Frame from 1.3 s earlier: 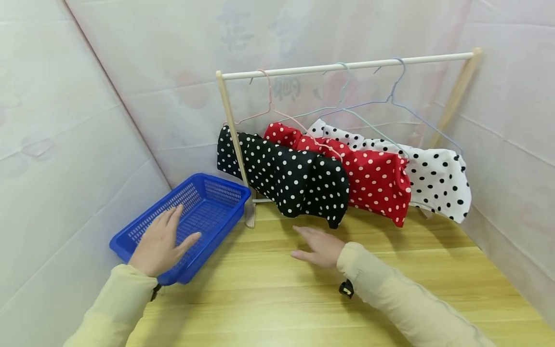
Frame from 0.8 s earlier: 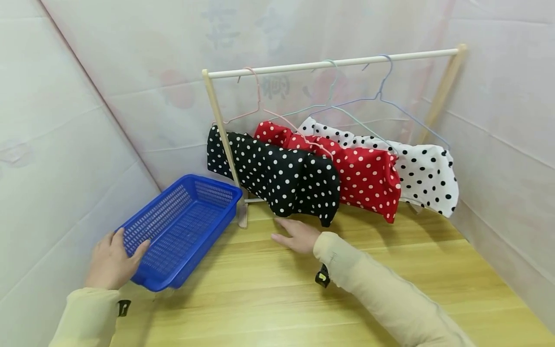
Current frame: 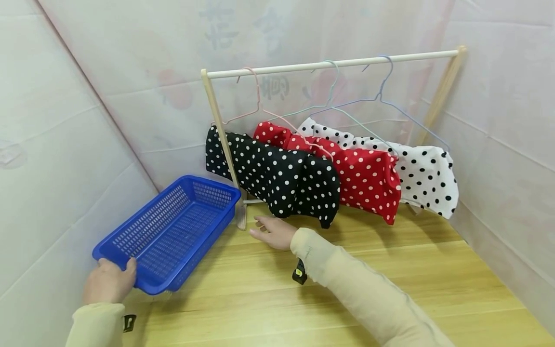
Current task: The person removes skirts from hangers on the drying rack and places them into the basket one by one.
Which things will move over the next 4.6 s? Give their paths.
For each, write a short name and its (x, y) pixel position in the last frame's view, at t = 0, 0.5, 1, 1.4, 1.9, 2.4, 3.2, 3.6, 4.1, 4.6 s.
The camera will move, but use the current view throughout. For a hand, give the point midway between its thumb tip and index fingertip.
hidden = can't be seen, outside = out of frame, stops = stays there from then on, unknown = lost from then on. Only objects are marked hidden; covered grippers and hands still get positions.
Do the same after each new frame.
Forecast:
blue plastic basket: (169, 233) (170, 238) (177, 256) (188, 262) (191, 267) (197, 277) (228, 271) (249, 263) (267, 253) (280, 247)
left hand: (114, 262) (110, 274) (111, 280) (119, 274) (117, 277) (123, 279) (161, 259) (184, 248) (206, 236) (218, 229)
right hand: (255, 225) (254, 224) (253, 222) (257, 220) (255, 228) (257, 227) (289, 227) (308, 224) (328, 220) (341, 217)

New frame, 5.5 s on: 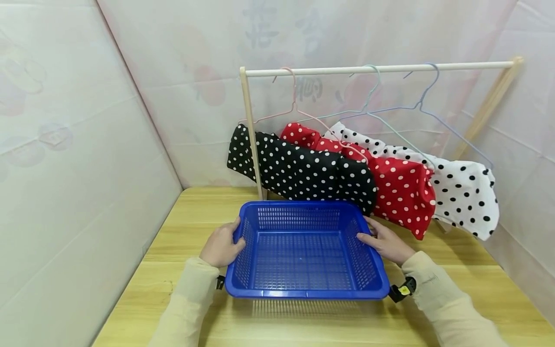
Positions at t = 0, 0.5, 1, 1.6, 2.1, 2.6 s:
left hand: (243, 228) (243, 228) (244, 227) (234, 220) (242, 197) unknown
right hand: (366, 225) (366, 225) (370, 225) (379, 210) (369, 181) unknown

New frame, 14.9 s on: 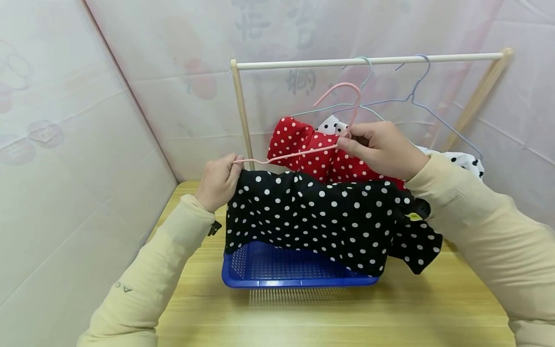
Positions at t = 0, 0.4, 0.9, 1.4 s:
right hand: (347, 148) (357, 153) (347, 152) unknown

